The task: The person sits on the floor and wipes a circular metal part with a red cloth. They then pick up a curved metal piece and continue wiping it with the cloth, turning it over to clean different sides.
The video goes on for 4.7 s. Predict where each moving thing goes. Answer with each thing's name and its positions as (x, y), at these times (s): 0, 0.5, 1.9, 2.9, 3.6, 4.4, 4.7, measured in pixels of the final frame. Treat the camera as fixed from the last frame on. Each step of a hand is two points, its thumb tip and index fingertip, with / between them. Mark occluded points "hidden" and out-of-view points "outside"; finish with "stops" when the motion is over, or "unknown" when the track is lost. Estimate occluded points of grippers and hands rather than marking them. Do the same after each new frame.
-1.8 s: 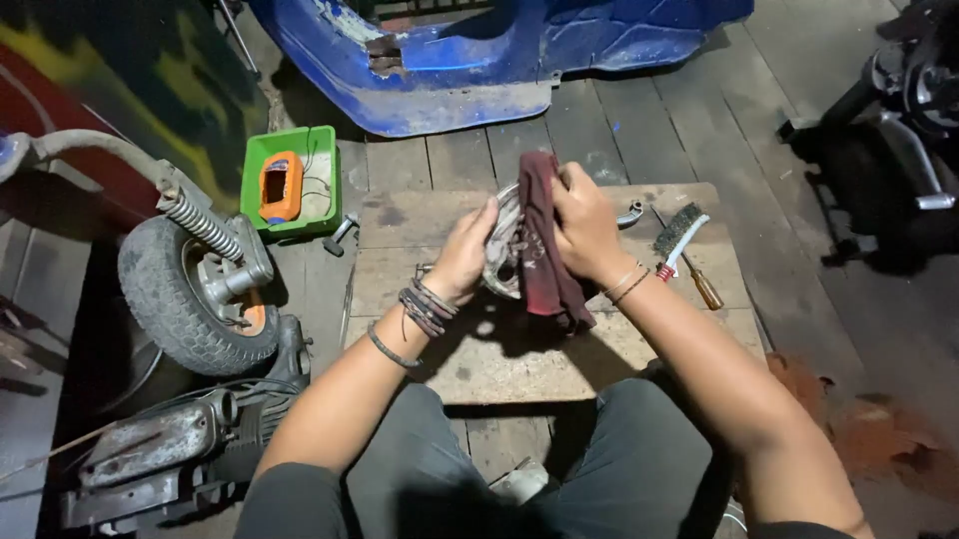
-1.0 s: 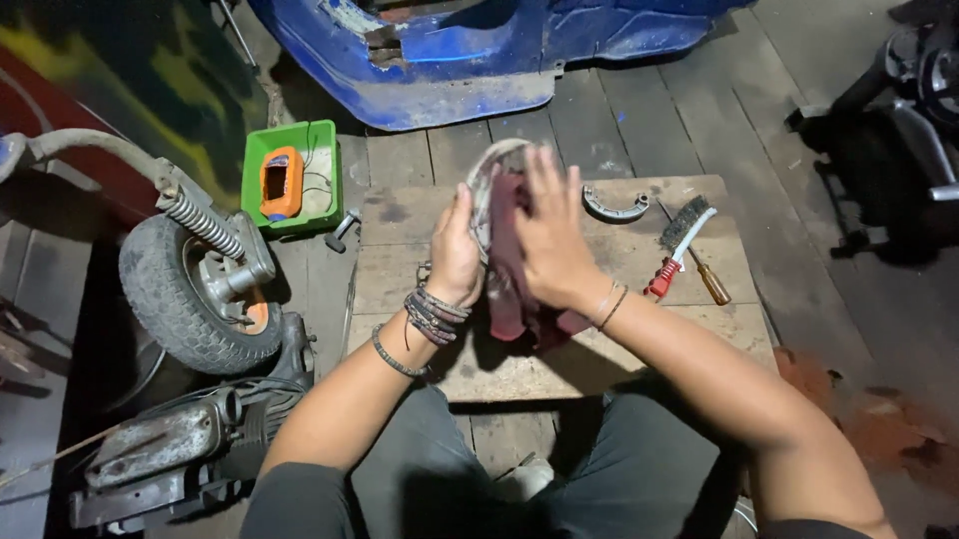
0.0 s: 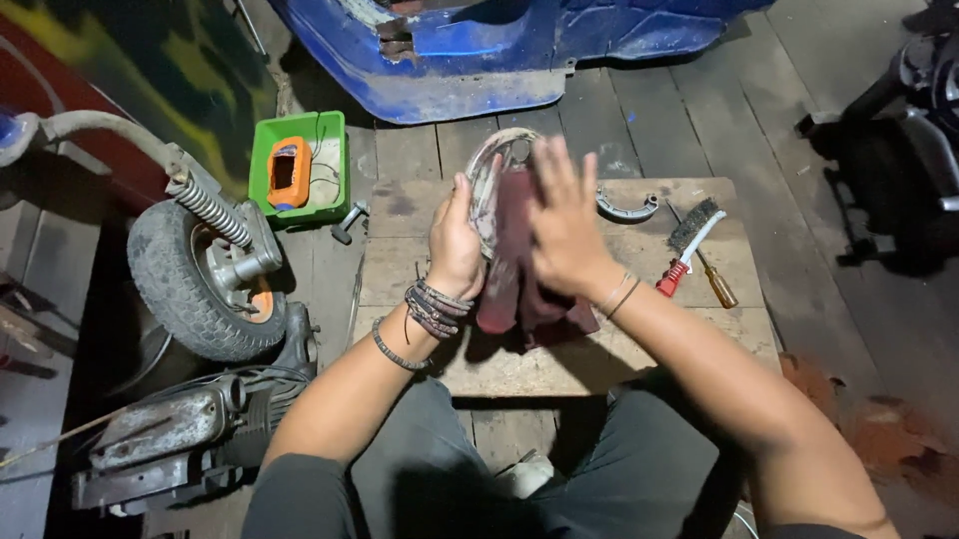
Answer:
round metal brake backing plate: (494, 180) (507, 196) (527, 198) (495, 182) (510, 187) (536, 199) (516, 244)
dark red cloth: (518, 262) (537, 243) (550, 246) (518, 249) (534, 233) (566, 237) (556, 246)
left hand: (458, 171)/(493, 170) (485, 171)/(519, 172) (500, 188)/(530, 197) (463, 166)/(495, 180) (479, 177)/(516, 194) (504, 178)/(531, 185) (516, 186)/(536, 191)
right hand: (525, 226)/(519, 199) (533, 196)/(526, 152) (552, 189)/(578, 139) (496, 228)/(481, 180) (541, 212)/(530, 148) (573, 186)/(573, 146) (552, 212)/(546, 179)

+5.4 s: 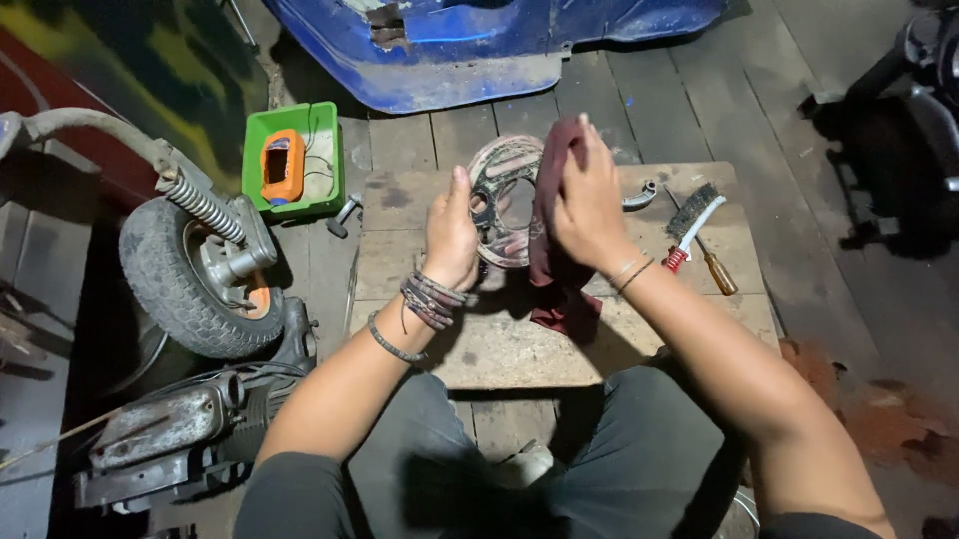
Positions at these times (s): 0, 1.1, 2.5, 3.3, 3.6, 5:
round metal brake backing plate: (509, 202) (505, 154) (510, 186) (488, 173) (476, 171) (510, 195)
dark red cloth: (553, 225) (536, 219) (584, 207) (595, 187) (596, 185) (551, 208)
left hand: (467, 146)/(500, 176) (461, 181)/(489, 186) (457, 159)/(492, 152) (425, 149)/(469, 147) (417, 144)/(453, 144) (468, 169)/(459, 216)
right hand: (555, 186)/(552, 144) (487, 250)/(472, 184) (605, 168)/(608, 110) (639, 132)/(589, 126) (624, 153)/(565, 200) (571, 172)/(580, 100)

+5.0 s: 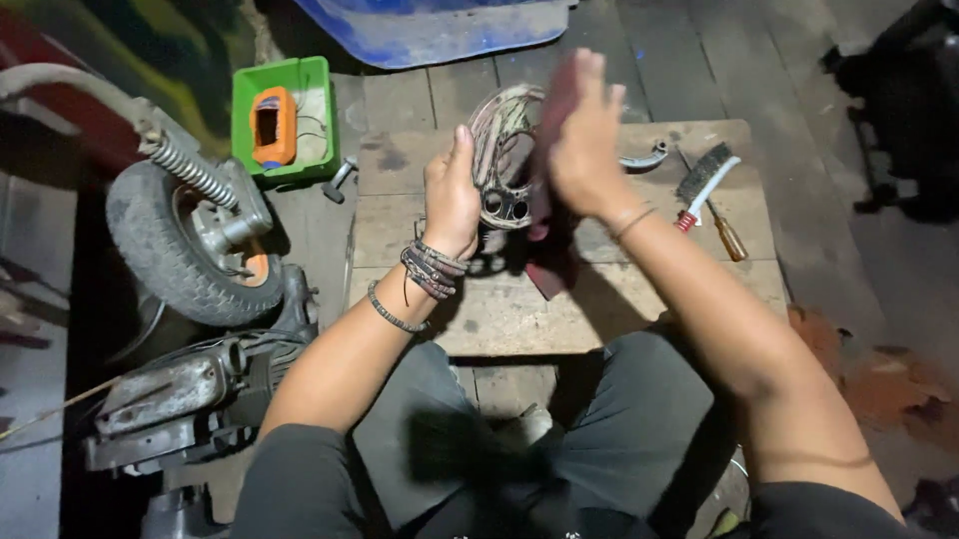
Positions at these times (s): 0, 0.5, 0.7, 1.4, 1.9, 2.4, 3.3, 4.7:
round metal brake backing plate: (506, 157) (562, 194) (600, 214) (607, 241) stops
dark red cloth: (553, 172) (743, 135) (785, 142) (705, 191) (698, 207) outside (569, 152) (546, 192)
curved metal brake shoe: (641, 163) (641, 163) (641, 163) (641, 163) (628, 155) outside (544, 128) (540, 121)
left hand: (463, 130)/(455, 181) (540, 141)/(550, 149) (590, 163)/(583, 171) (630, 161)/(627, 138) (616, 172)/(610, 161) outside (541, 173)/(546, 125) (537, 150)/(532, 132)
right hand: (574, 132)/(584, 51) (808, 103)/(785, 90) (833, 122)/(809, 111) (765, 145)/(741, 134) (753, 149)/(741, 138) outside/(900, 4) (566, 115)/(566, 119) (562, 157)/(546, 146)

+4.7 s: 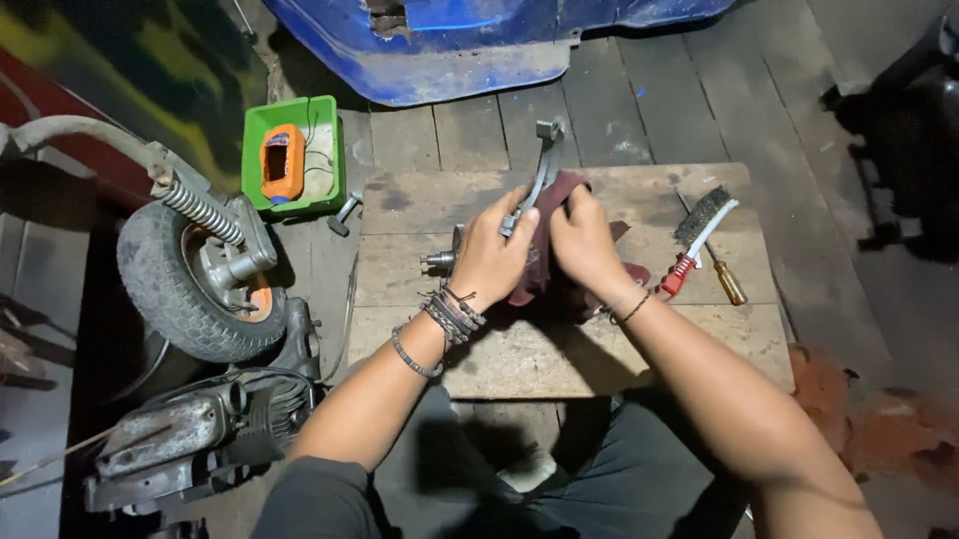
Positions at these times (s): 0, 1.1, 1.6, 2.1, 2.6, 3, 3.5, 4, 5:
dark red cloth: (545, 240) (558, 243) (565, 227) (567, 231) (573, 227) (569, 225) (554, 232) (558, 236) (566, 226)
curved metal brake shoe: (538, 180) (549, 187) (549, 196) (558, 211) (561, 212) (557, 204) (546, 184) (543, 188) (552, 203)
left hand: (534, 209)/(530, 188) (548, 215)/(542, 208) (549, 223)/(549, 211) (548, 232)/(549, 231) (562, 225)/(561, 219) (566, 221)/(566, 214) (540, 204)/(540, 197) (536, 213)/(537, 204) (549, 225)/(550, 218)
right hand: (561, 207)/(546, 195) (571, 200)/(563, 191) (586, 184)/(572, 177) (590, 185)/(582, 174) (594, 179)/(590, 171) (591, 183)/(586, 174) (573, 203)/(567, 180) (566, 199)/(560, 186) (585, 181)/(572, 173)

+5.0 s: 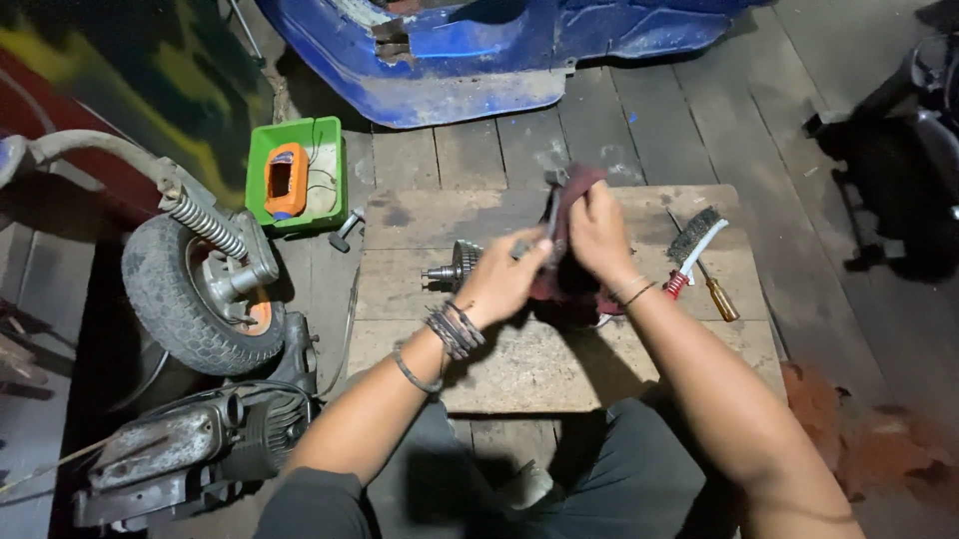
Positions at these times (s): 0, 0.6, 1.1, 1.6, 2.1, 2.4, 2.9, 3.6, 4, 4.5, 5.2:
dark red cloth: (565, 243) (566, 247) (559, 253) (555, 247) (545, 253) (535, 258) (536, 259) (560, 254) (555, 252) (551, 268) (551, 266)
curved metal brake shoe: (551, 220) (555, 217) (548, 214) (532, 233) (519, 222) (511, 225) (515, 230) (539, 241) stops
left hand: (550, 239)/(550, 233) (550, 230)/(552, 220) (539, 224)/(504, 171) (530, 210)/(519, 188) (508, 200)/(494, 177) (506, 201)/(491, 176) (516, 207)/(504, 189) (542, 228)/(540, 225) (543, 237)/(541, 239) (542, 231)/(536, 226) (542, 237)/(531, 232)
right hand: (583, 200)/(570, 192) (591, 204)/(579, 198) (569, 201)/(564, 224) (553, 218)/(541, 216) (539, 218)/(537, 219) (535, 239)/(527, 220) (543, 240)/(532, 219) (560, 218)/(545, 187) (567, 214)/(550, 188) (557, 223)/(538, 206) (563, 219)/(542, 200)

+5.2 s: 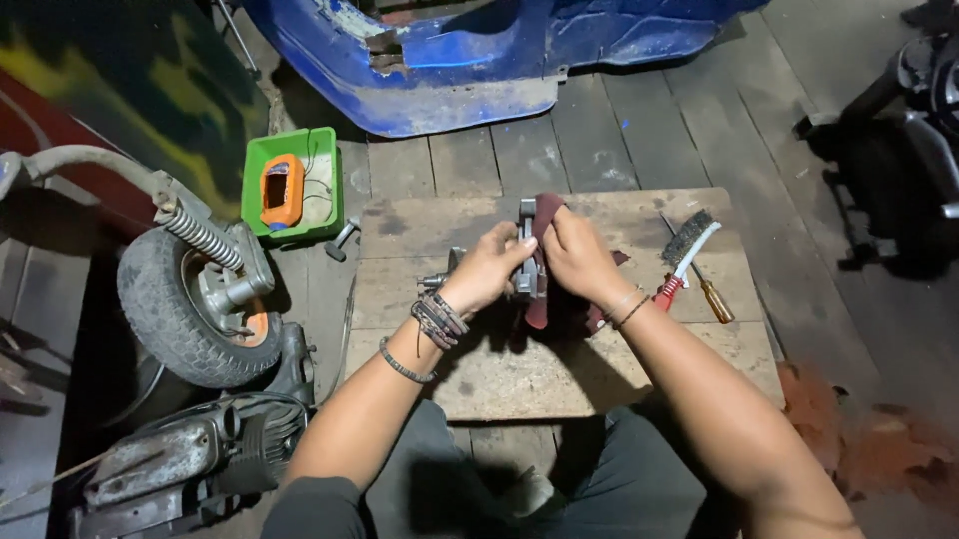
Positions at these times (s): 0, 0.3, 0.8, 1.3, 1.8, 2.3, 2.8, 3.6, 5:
dark red cloth: (545, 269) (533, 300) (536, 305) (539, 307) (537, 301) (546, 303) (551, 276) (559, 255) (560, 255)
curved metal brake shoe: (527, 247) (493, 229) (491, 224) (504, 233) (516, 242) (528, 248) (532, 249) (513, 233) (519, 290)
left hand: (535, 241)/(524, 236) (488, 205)/(482, 189) (484, 206)/(474, 181) (503, 213)/(491, 186) (518, 220)/(509, 200) (531, 233)/(521, 224) (535, 241)/(531, 244) (518, 221)/(521, 219) (538, 260)/(541, 268)
right hand: (556, 223)/(534, 205) (517, 257)/(501, 260) (517, 258)/(495, 263) (522, 255)/(507, 266) (530, 244)/(519, 252) (538, 228)/(522, 222) (549, 217)/(537, 218) (571, 188)/(551, 182) (563, 198)/(558, 226)

